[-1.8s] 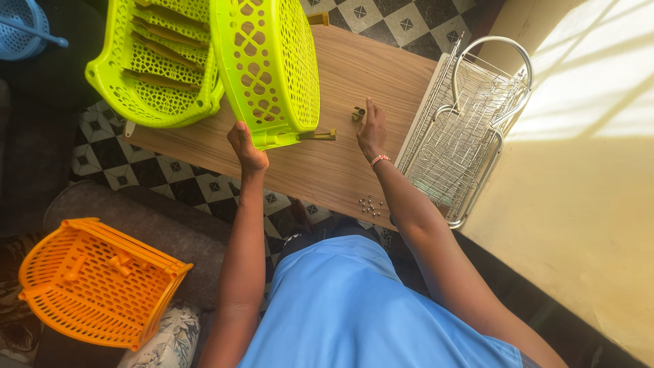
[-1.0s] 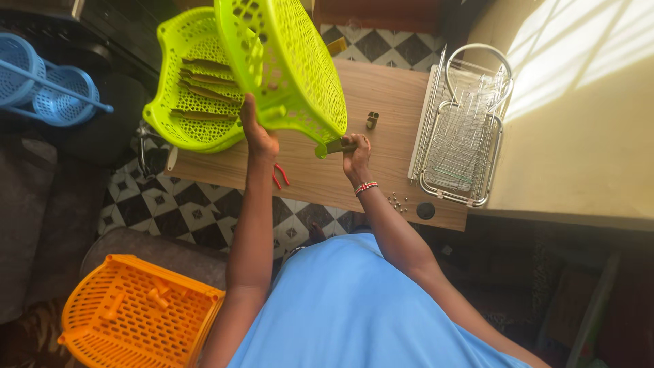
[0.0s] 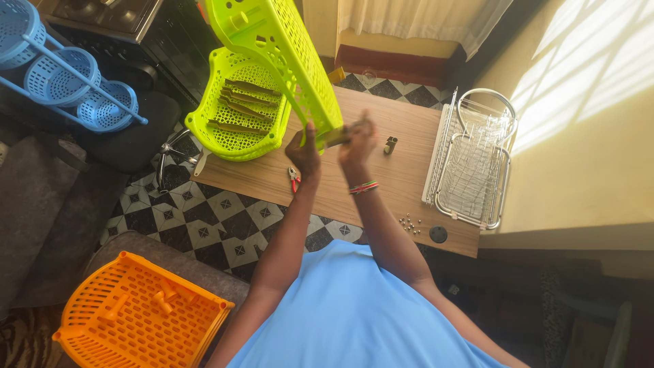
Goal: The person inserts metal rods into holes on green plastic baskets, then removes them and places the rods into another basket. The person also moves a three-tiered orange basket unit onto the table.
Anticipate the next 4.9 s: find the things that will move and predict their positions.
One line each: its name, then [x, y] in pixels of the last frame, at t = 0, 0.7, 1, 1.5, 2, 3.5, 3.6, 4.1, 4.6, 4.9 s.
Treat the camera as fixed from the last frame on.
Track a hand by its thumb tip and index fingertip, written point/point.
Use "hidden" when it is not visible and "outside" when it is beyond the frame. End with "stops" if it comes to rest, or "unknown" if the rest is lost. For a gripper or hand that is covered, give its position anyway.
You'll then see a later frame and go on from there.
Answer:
green perforated plastic basket: [281, 56] [282, 49] [293, 50] [304, 63] [315, 95] [300, 88] [306, 84] [318, 67] [316, 54] [311, 50]
olive-gold rack leg: [345, 133] [360, 100] [368, 90] [386, 115] [392, 156] hidden [385, 155] stops
amber-gold rack leg: [336, 76] [349, 74] [357, 75] [362, 88] [367, 105] [363, 104] [368, 103] [393, 116] [384, 114] [377, 114]
olive-gold rack leg: hidden hidden hidden hidden hidden hidden hidden outside [390, 11] [381, 47]
left hand: [308, 126]/[315, 130] [324, 118]/[321, 119] [332, 121]/[330, 125] [332, 130]/[332, 137] [340, 145]/[340, 152] [314, 140]/[317, 142] [310, 137]/[314, 140] [276, 108]/[285, 113] [341, 131]/[330, 120] [338, 103]/[333, 100]
right hand: [372, 112]/[368, 124] [374, 99]/[373, 83] [355, 101]/[359, 88] [382, 112]/[386, 108] [399, 156]/[406, 152] [381, 142]/[380, 133] [368, 131]/[367, 128] [374, 110]/[359, 105] [374, 106]/[358, 105] [366, 106]/[356, 107]

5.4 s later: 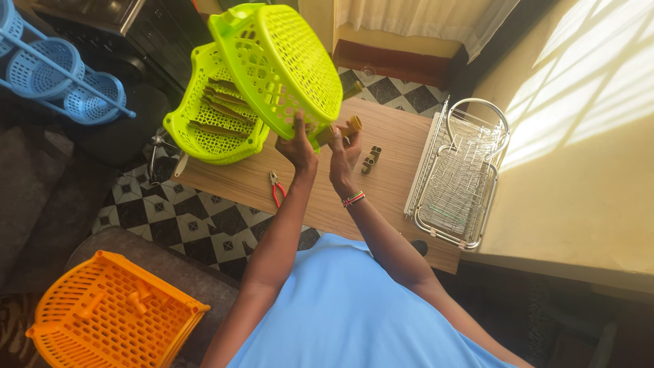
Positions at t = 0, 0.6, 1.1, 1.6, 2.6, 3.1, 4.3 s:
green perforated plastic basket: [280, 74] [278, 66] [278, 69] [289, 88] [293, 107] [295, 90] [264, 48]
amber-gold rack leg: [343, 130] [341, 132] [361, 124] [366, 132] [375, 134] stops
olive-gold rack leg: [353, 90] [341, 90] [346, 96] [349, 113] [361, 107] [370, 108] [332, 116]
left hand: [299, 113]/[297, 112] [308, 115]/[304, 117] [296, 112]/[282, 107] [304, 124]/[299, 124] [298, 141]/[285, 141] [279, 127]/[272, 125] [292, 115]/[297, 111]
right hand: [336, 131]/[346, 122] [337, 132]/[340, 130] [358, 122]/[351, 120] [368, 142]/[368, 137] [376, 134]/[375, 124] [377, 115]/[378, 98] [318, 117]/[318, 117]

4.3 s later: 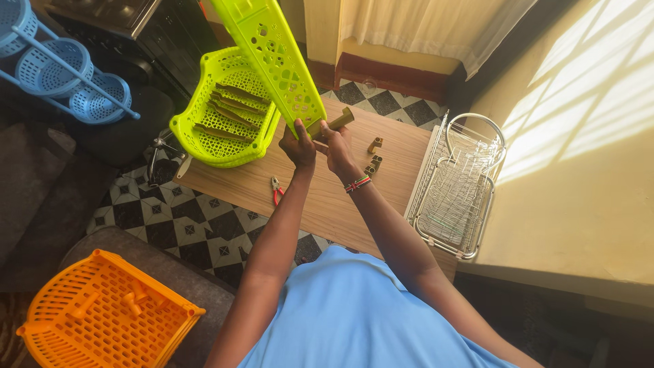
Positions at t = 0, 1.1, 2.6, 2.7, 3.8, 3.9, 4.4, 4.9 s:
green perforated plastic basket: [274, 56] [297, 60] [303, 66] [310, 67] [357, 104] [357, 107] [362, 108] [307, 97]
olive-gold rack leg: [336, 123] [335, 129] [351, 121] [357, 118] [397, 164] [393, 166] stops
left hand: [298, 120]/[302, 117] [304, 118]/[302, 119] [320, 127]/[317, 131] [320, 126]/[319, 131] [354, 146]/[349, 155] [354, 148]/[349, 157] [358, 152]/[353, 160] [319, 159]/[312, 158]
right hand: [323, 123]/[323, 123] [325, 126]/[325, 127] [360, 109]/[359, 109] [367, 108]/[360, 110] [394, 165]/[399, 159] [391, 167]/[394, 161] [406, 160]/[409, 145] [316, 149]/[344, 131]

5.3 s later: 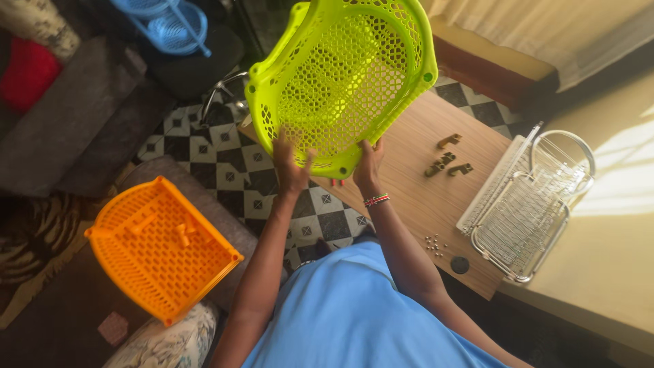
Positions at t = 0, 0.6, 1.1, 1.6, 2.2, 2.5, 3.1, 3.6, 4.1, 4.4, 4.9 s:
green perforated plastic basket: [342, 87] [309, 74] [312, 56] [325, 71] [327, 74] [326, 72] [330, 67] stops
olive-gold rack leg: [434, 169] [434, 169] [434, 169] [434, 169] [434, 169] [434, 169] [434, 169] [434, 169] [434, 169] [434, 169] [445, 176]
left hand: [314, 150]/[297, 130] [261, 128]/[252, 121] [268, 97]/[263, 93] [253, 68]/[254, 67] [260, 76]/[254, 74] [258, 75]/[253, 73] [307, 94]/[314, 89] [386, 155]/[393, 152] [432, 161]/[433, 160] [462, 172]/[459, 169] [461, 178]/[460, 168]
right hand: [359, 141]/[369, 127] [331, 115]/[334, 103] [327, 89]/[342, 83] [337, 104]/[350, 99] [336, 105]/[351, 102] [334, 101]/[347, 102] [379, 141]/[382, 139] [440, 193]/[443, 189] [459, 193]/[462, 188] [474, 189]/[479, 185] [482, 172]/[488, 164]

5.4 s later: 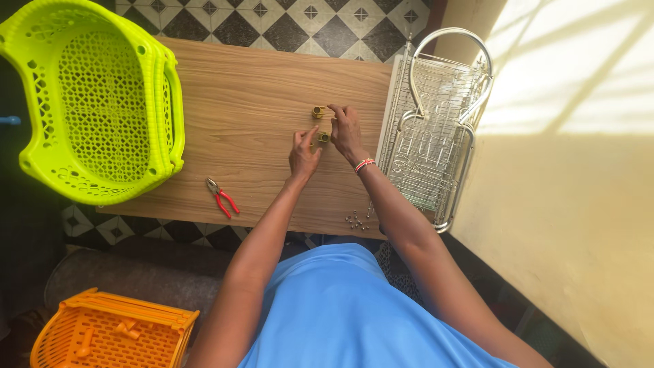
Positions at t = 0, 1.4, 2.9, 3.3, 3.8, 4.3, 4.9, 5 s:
olive-gold rack leg: [323, 137] [188, 261] [37, 210] outside [28, 156] [91, 155] [80, 158] [80, 158]
olive-gold rack leg: hidden [215, 271] [86, 242] [57, 213] [62, 195] [74, 190] [89, 184] [89, 179]
amber-gold rack leg: [318, 111] [223, 200] [104, 178] hidden hidden hidden [62, 140] [68, 134]
olive-gold rack leg: hidden [246, 236] [94, 207] [73, 182] [77, 189] stops
left hand: [321, 150]/[316, 127] [169, 284]/[169, 269] [21, 239]/[29, 234] outside [11, 175]/[15, 168] [74, 146]/[69, 140] [53, 154]/[68, 150] [53, 157]/[68, 151]
right hand: [334, 120]/[330, 105] [235, 216]/[229, 218] [93, 175]/[87, 169] [77, 155]/[80, 143] [100, 162]/[92, 156] [102, 186]/[98, 177] [103, 137]/[107, 131] [107, 130]/[113, 123]

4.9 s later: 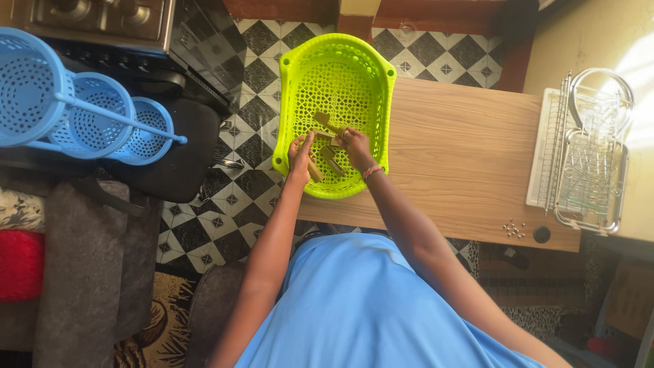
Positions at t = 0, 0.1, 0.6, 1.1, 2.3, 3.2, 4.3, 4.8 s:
green perforated plastic basket: [334, 114] [334, 114] [334, 114] [339, 120] [339, 125] [354, 112] stops
green perforated plastic basket stack: hidden hidden hidden hidden [339, 152] [338, 135] [338, 135] hidden
olive-gold rack leg: [312, 168] [314, 163] [317, 122] [360, 102] stops
amber-gold rack leg: [328, 123] [332, 119] [342, 123] [342, 123] [342, 123] [342, 123] [342, 123] hidden
left hand: [311, 135]/[305, 137] [305, 139]/[307, 138] [327, 113]/[319, 120] [329, 119]/[320, 111] [286, 168]/[266, 164] [205, 204]/[201, 197] [137, 160]/[136, 152] [110, 32]/[112, 26]
right hand: [342, 127]/[339, 124] [345, 122]/[343, 119] [361, 140]/[359, 133] [382, 151]/[385, 139] [393, 157]/[401, 147] [253, 159]/[247, 151] [168, 123]/[165, 115] [155, 8]/[158, 4]

